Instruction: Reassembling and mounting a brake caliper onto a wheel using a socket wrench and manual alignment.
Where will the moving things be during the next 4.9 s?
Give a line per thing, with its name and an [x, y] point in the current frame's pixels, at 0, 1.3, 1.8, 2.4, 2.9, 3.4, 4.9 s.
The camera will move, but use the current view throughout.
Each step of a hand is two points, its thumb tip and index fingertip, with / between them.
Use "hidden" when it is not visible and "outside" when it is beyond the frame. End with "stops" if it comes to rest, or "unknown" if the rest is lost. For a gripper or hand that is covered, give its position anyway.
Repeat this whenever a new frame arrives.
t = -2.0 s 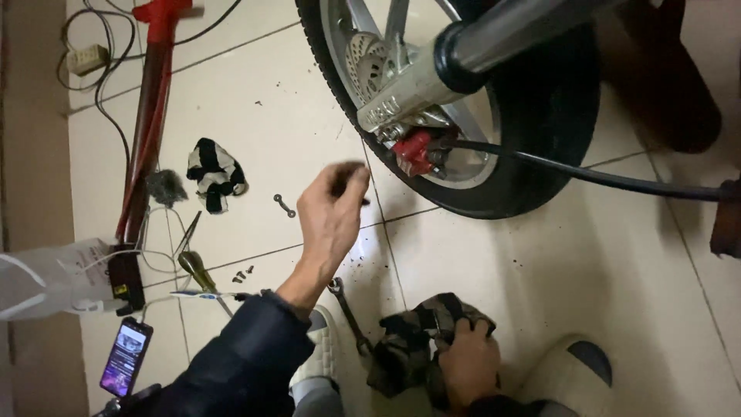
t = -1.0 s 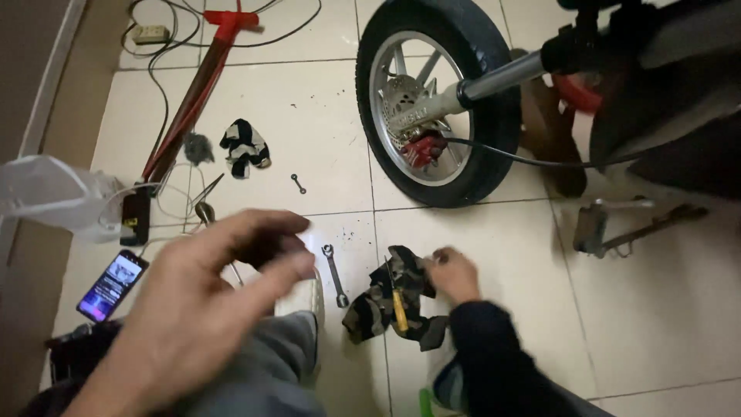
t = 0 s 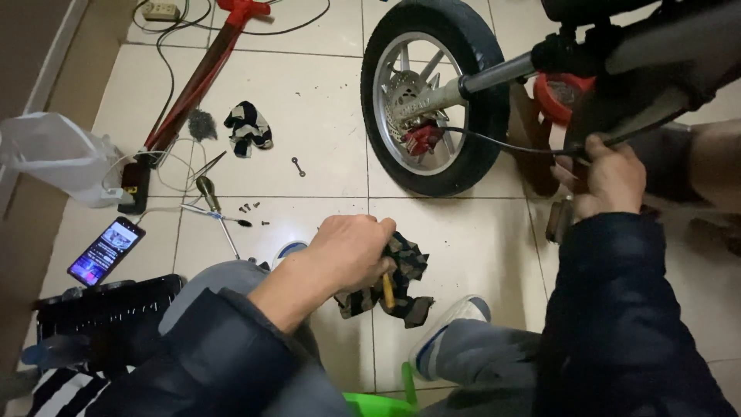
left hand: [388, 262]/[376, 243] [399, 259]/[397, 245] [443, 220]/[450, 219] [438, 229]/[448, 239] [388, 225]/[391, 217] [410, 259]/[425, 255] [258, 279]/[247, 275]
right hand: [597, 141]/[599, 133] [534, 160]/[547, 161] unknown

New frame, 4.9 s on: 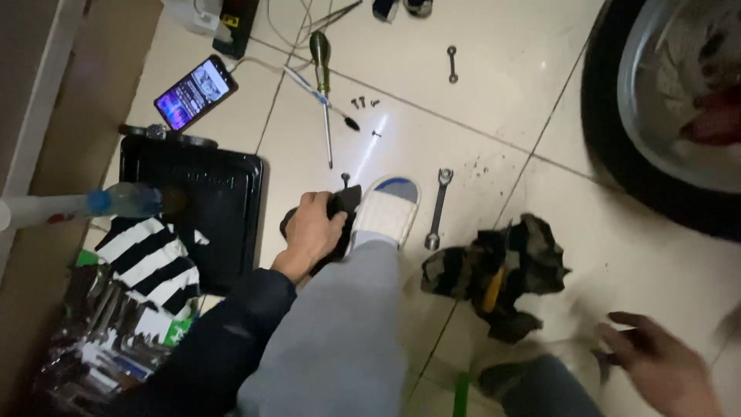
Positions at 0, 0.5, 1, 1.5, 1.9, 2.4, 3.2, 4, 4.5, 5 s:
camouflage rag: [504, 272] [510, 256] [506, 254] [491, 233] [512, 210] [563, 176] [553, 184] [556, 188] [576, 179] [570, 181]
small curved metal link with ring ends: [345, 181] [339, 177] [332, 173] [322, 162] [408, 139] [488, 192] [486, 186] [487, 198] stops
left hand: [343, 212]/[332, 196] [406, 119]/[403, 121] [355, 168]/[341, 171] [341, 150]/[335, 147] [396, 146]/[390, 125] [480, 192]/[484, 169] [476, 180]/[470, 177] [496, 197]/[488, 194] [492, 203]/[490, 194] [497, 206]/[501, 186]
right hand: [603, 329]/[607, 323] [530, 285]/[551, 287] [531, 288]/[543, 297] [533, 277]/[535, 254] [567, 267]/[569, 241] [548, 214]/[539, 183] [552, 207]/[549, 202] [550, 194]/[551, 186] [574, 190]/[566, 180] [565, 196]/[564, 189]

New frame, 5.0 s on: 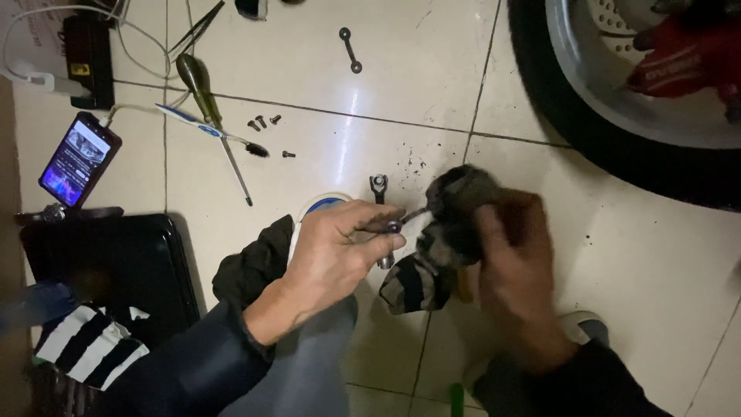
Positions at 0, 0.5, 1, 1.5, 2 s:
camouflage rag: [442, 235] [438, 260] [442, 245] [437, 251] [470, 249]
small curved metal link with ring ends: [410, 217] [422, 261] hidden hidden hidden
left hand: [404, 240]/[405, 212] [418, 268]/[424, 252] [411, 272]/[419, 272] [407, 282]/[413, 275] [392, 276]/[396, 267]
right hand: [482, 212]/[485, 196] [457, 236]/[462, 238] [458, 266]/[465, 244] [462, 275]/[462, 261] [513, 262]/[506, 239]

